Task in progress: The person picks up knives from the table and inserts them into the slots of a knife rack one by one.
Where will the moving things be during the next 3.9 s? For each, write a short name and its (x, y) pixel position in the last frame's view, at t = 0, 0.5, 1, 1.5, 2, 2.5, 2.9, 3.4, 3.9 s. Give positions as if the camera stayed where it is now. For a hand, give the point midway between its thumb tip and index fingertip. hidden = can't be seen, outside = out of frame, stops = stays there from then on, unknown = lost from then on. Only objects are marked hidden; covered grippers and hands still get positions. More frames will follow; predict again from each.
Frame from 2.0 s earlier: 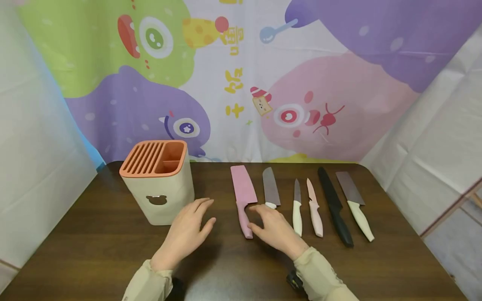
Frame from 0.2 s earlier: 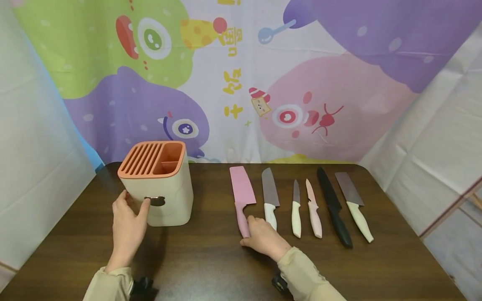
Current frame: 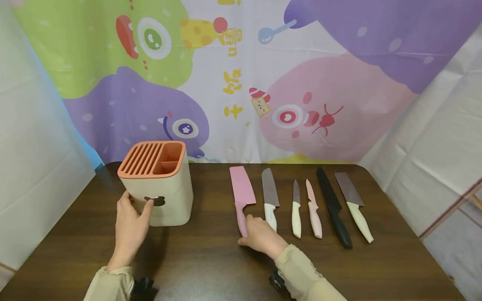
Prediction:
pink cleaver: (243, 196) (244, 196) (245, 194) (248, 191) (247, 186) (248, 184) (248, 181) (248, 179) (247, 176)
right hand: (241, 227) (241, 226) (245, 221) (250, 211) (251, 202) (254, 197) (257, 190) (256, 182) (255, 175)

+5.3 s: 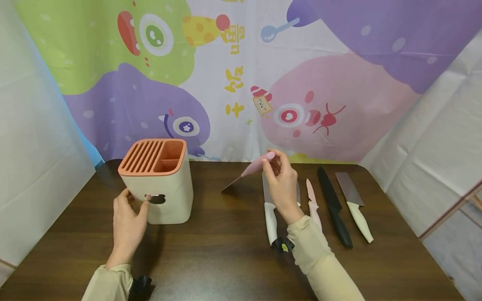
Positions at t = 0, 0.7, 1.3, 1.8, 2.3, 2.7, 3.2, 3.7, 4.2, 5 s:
pink cleaver: (244, 174) (243, 178) (244, 182) (245, 186) (245, 190) (244, 193) (242, 193) stops
left hand: (141, 191) (140, 189) (141, 190) (141, 191) (140, 190) (139, 190) (138, 189) (130, 183) (153, 175) (223, 172)
right hand: (262, 156) (261, 152) (257, 146) (251, 146) (248, 146) (244, 148) (242, 148) (240, 151) (240, 154) (243, 155)

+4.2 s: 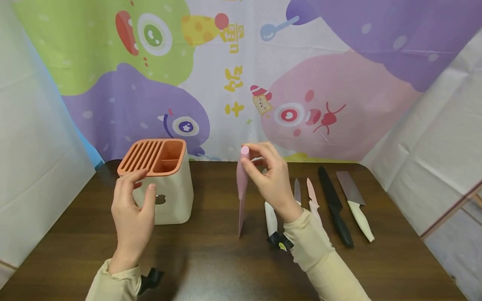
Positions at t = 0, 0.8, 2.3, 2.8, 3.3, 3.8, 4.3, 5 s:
pink cleaver: (242, 195) (242, 197) (240, 196) (238, 197) (231, 198) (214, 201) (189, 202) (157, 205)
left hand: (152, 176) (222, 172) (238, 168) (235, 168) (226, 169) (210, 169) (182, 168) (142, 167)
right hand: (239, 154) (242, 155) (243, 155) (247, 155) (247, 159) (244, 164) (235, 169) (235, 175)

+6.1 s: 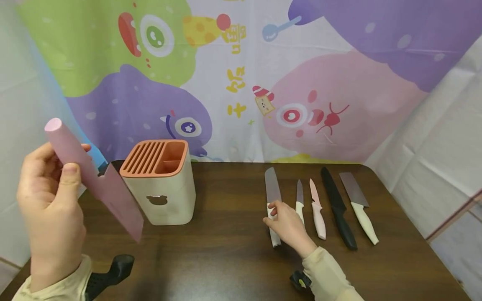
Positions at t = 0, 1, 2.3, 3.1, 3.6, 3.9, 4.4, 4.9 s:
pink cleaver: (108, 188) (82, 160) hidden (91, 107) (92, 109) (92, 110) (100, 122) (115, 139)
left hand: (80, 148) (43, 113) unknown
right hand: (262, 210) (268, 225) stops

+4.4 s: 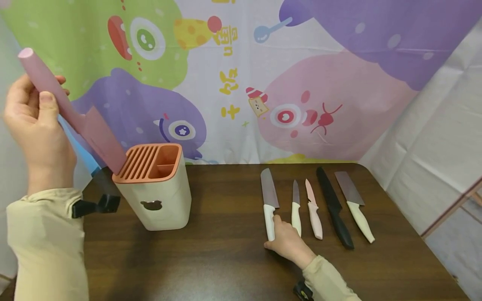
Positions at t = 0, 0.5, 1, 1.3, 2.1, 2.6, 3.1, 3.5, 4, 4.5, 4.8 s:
pink cleaver: (90, 127) (106, 144) (116, 157) (117, 162) stops
left hand: (60, 85) (85, 109) (101, 126) (106, 131) (111, 138) (112, 137) (110, 136) (110, 139) (110, 141) (109, 143) (109, 145)
right hand: (266, 227) (266, 227) (266, 227) (266, 227) (266, 227) (267, 227) (266, 227) (267, 227) (269, 226) (270, 221) (271, 217)

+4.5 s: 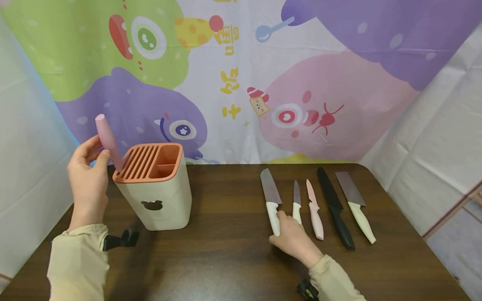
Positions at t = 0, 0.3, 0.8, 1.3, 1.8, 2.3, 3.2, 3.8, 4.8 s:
white-handled santoku knife: (272, 196) (273, 195) (272, 193) (273, 192) (272, 190) (271, 188) (273, 185) (272, 181) (269, 180)
left hand: (110, 143) (110, 144) (110, 147) (111, 150) (114, 155) (120, 159) (127, 158) (145, 158) (178, 164)
right hand: (271, 221) (272, 217) (273, 214) (276, 210) (279, 206) (280, 200) (286, 189) (287, 181) (280, 174)

